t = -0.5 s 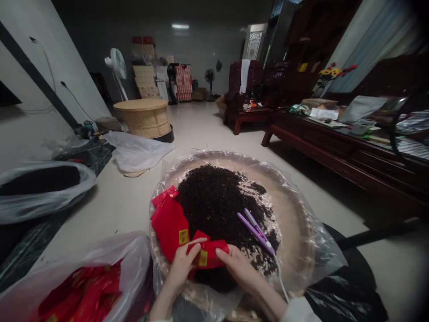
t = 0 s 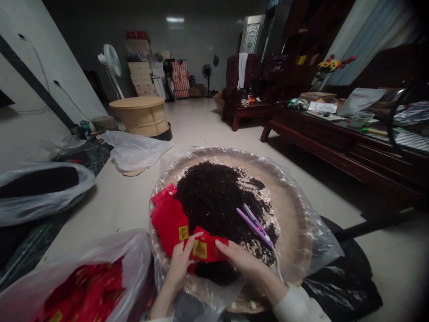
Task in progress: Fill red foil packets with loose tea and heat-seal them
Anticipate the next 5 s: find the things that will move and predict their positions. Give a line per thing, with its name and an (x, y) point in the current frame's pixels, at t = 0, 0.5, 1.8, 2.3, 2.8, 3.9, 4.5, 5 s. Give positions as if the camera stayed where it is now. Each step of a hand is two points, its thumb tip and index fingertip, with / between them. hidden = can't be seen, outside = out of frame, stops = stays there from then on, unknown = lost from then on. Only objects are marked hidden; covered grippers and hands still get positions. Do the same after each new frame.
purple heat sealer: (255, 225) (255, 225) (261, 205) (266, 211) stops
red foil packet with gold label: (208, 250) (215, 236) (197, 233) (192, 234) (191, 235) (215, 256) (194, 239) (187, 240)
red foil packet with gold label: (194, 252) (194, 252) (194, 252) (194, 252) (194, 252) (200, 236) hidden hidden
left hand: (195, 236)/(202, 234) (210, 243)/(215, 224) (201, 232)/(193, 222) (194, 234)/(188, 223) (193, 234)/(188, 224) (212, 264)/(214, 252) (194, 243)/(190, 231) (189, 242)/(183, 229)
right hand: (214, 242)/(200, 244) (218, 222)/(201, 235) (253, 207)/(262, 194) (193, 188)/(203, 172) (194, 224)/(194, 214) (213, 206)/(208, 193) (217, 198)/(226, 181) (193, 198)/(196, 181)

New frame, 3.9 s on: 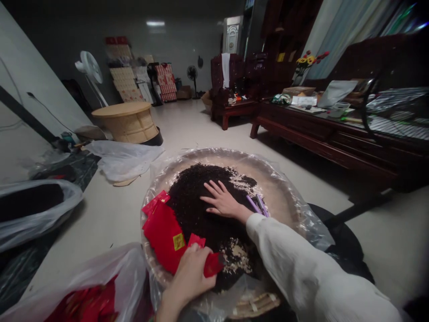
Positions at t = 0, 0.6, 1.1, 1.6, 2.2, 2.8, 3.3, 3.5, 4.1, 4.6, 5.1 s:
red foil packet with gold label: (212, 264) (190, 247) (181, 251) (184, 249) (189, 249) (190, 246) (196, 245) (196, 244) (199, 245) stops
left hand: (209, 272)/(211, 259) (189, 253)/(185, 240) (183, 253)/(177, 239) (186, 253)/(180, 238) (190, 253)/(184, 237) (191, 249)/(185, 234) (198, 248)/(192, 233) (198, 248)/(193, 232) (201, 248)/(196, 232) (203, 248)/(198, 232) (203, 249)/(197, 235)
right hand: (206, 211)/(200, 198) (210, 201)/(218, 182) (185, 205)/(187, 186) (197, 263)/(192, 245) (198, 219)/(198, 196) (198, 225)/(203, 223) (228, 198)/(212, 196) (225, 198)/(210, 196) (223, 200)/(214, 198) (224, 200)/(214, 197) (224, 201)/(220, 203)

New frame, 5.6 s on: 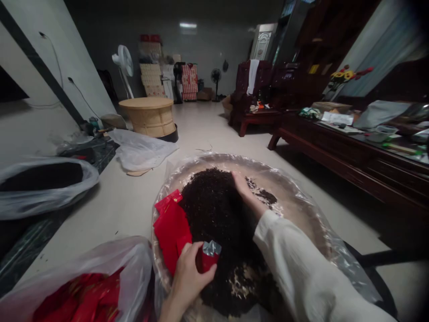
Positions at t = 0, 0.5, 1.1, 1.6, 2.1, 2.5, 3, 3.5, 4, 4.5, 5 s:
red foil packet with gold label: (209, 257) (207, 260) (205, 265) (213, 292) (220, 297) (222, 296) (216, 270) (227, 251) (228, 249) (222, 249) (205, 248)

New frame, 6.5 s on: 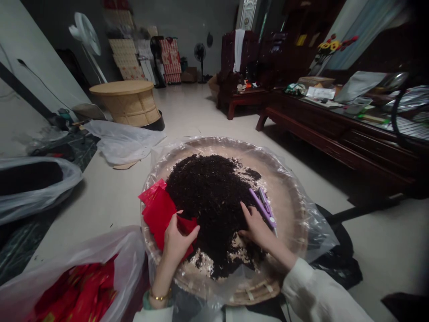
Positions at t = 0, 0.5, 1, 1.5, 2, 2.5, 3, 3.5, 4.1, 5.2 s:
red foil packet with gold label: (188, 226) (189, 227) (191, 227) (202, 227) (212, 225) (211, 223) (212, 227) (216, 234) (219, 235) (208, 231)
left hand: (196, 225)/(183, 212) (197, 226)/(184, 212) (199, 227)/(187, 213) (209, 228)/(199, 211) (218, 229)/(208, 211) (214, 227)/(202, 206) (217, 230)/(210, 221) (225, 247)/(219, 228) (228, 250)/(220, 234) (222, 237)/(212, 222)
right hand: (241, 230)/(240, 201) (210, 220)/(217, 186) (198, 215)/(204, 211) (236, 190)/(227, 192) (243, 185)/(220, 190) (208, 222)/(207, 213) (216, 211)/(215, 207) (215, 225)/(226, 229) (215, 213)/(225, 220) (239, 195)/(245, 183)

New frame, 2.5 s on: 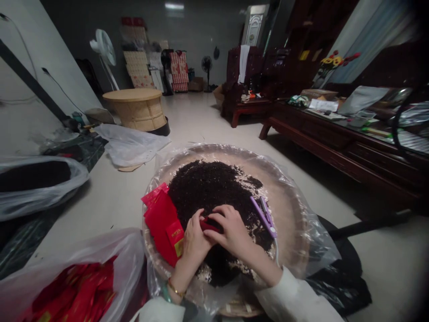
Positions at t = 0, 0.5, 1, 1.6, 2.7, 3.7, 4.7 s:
purple heat sealer: (264, 216) (264, 216) (264, 216) (264, 216) hidden (219, 229) (221, 214)
red foil packet with gold label: (210, 227) (211, 231) (215, 239) (218, 240) (207, 235) (213, 247) (210, 241)
left hand: (214, 232)/(202, 211) (216, 235)/(210, 226) (224, 253)/(218, 234) (226, 255)/(219, 239) (221, 242)/(212, 227) (223, 245)/(218, 234) (204, 223)/(218, 234)
right hand: (208, 226)/(207, 218) (216, 216)/(215, 212) (214, 229)/(225, 234) (215, 218)/(224, 225) (239, 201)/(246, 190) (225, 237)/(219, 224) (223, 219)/(219, 216)

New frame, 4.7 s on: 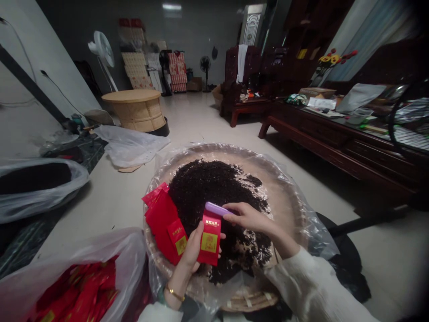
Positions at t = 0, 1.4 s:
left hand: (203, 220)/(218, 232) (206, 211)/(210, 211)

